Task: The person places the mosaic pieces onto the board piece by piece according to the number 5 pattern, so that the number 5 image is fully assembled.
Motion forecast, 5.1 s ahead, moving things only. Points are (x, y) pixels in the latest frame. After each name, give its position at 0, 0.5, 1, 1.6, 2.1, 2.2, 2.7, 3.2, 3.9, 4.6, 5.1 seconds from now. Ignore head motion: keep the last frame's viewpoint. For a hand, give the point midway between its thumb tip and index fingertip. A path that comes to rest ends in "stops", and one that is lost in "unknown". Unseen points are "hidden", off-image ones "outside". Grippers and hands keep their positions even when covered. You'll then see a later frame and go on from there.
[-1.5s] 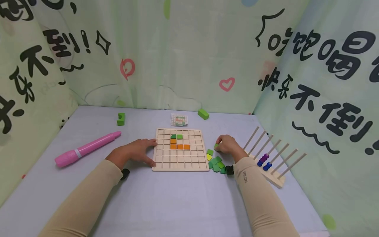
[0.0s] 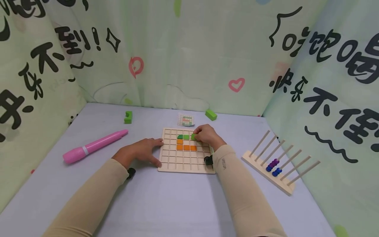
light green square tile: (217, 155) (217, 155) (217, 155) (217, 155) (217, 155) (217, 155) (217, 154) (217, 153) (208, 142) (200, 137) (199, 138)
right hand: (199, 135) (198, 135) (199, 136) (208, 140) (220, 149) (221, 150) (222, 153) (223, 153) (213, 140) (205, 135) (205, 136)

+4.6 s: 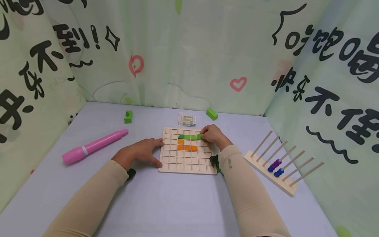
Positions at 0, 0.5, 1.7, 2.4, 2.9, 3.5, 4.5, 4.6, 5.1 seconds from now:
yellow rounded tile: hidden hidden (216, 159) (218, 159) (220, 160) (207, 150) (200, 148) stops
right hand: (206, 135) (206, 136) (221, 156) (221, 159) (224, 160) (213, 149) (208, 149) (208, 148) (214, 150)

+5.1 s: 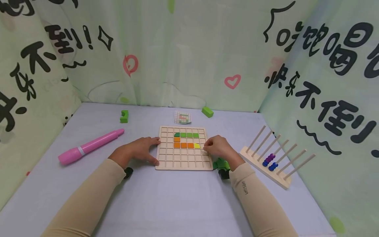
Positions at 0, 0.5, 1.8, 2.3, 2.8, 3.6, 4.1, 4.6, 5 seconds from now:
green square tile: hidden (220, 161) (221, 157) (211, 149) (198, 150) stops
right hand: (209, 147) (222, 153) (225, 156) (216, 147) (203, 148) (202, 150) (207, 152) (221, 161) (223, 164)

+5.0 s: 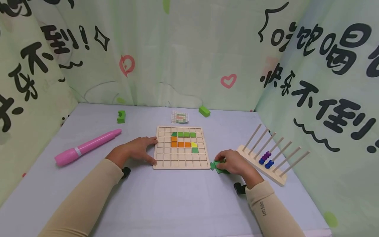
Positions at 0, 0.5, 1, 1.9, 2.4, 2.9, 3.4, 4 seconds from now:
green square tile: (217, 163) (216, 162) (211, 158) (196, 156) stops
right hand: (220, 163) (222, 163) (215, 156) (202, 154) (201, 154) (205, 153) (216, 164) (218, 165)

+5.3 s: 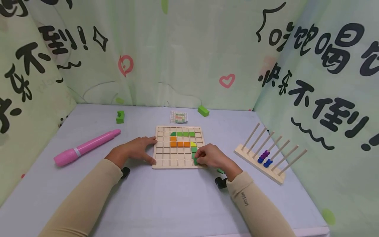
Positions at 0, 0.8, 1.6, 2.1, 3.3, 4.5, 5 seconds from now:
green square tile: hidden hidden (217, 162) (217, 161) (194, 159) (187, 162) (189, 162)
right hand: (202, 159) (200, 160) (220, 157) (221, 159) (200, 158) (193, 161) (205, 157)

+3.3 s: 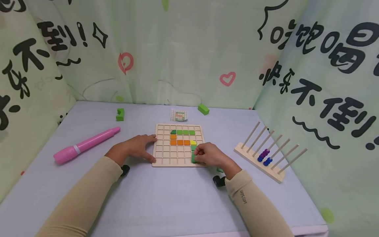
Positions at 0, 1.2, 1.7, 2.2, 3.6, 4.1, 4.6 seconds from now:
green square tile: hidden hidden (221, 170) (221, 168) (207, 162) (187, 159) (180, 160)
right hand: (200, 157) (193, 160) (205, 155) (223, 163) (213, 161) (194, 158) (187, 158)

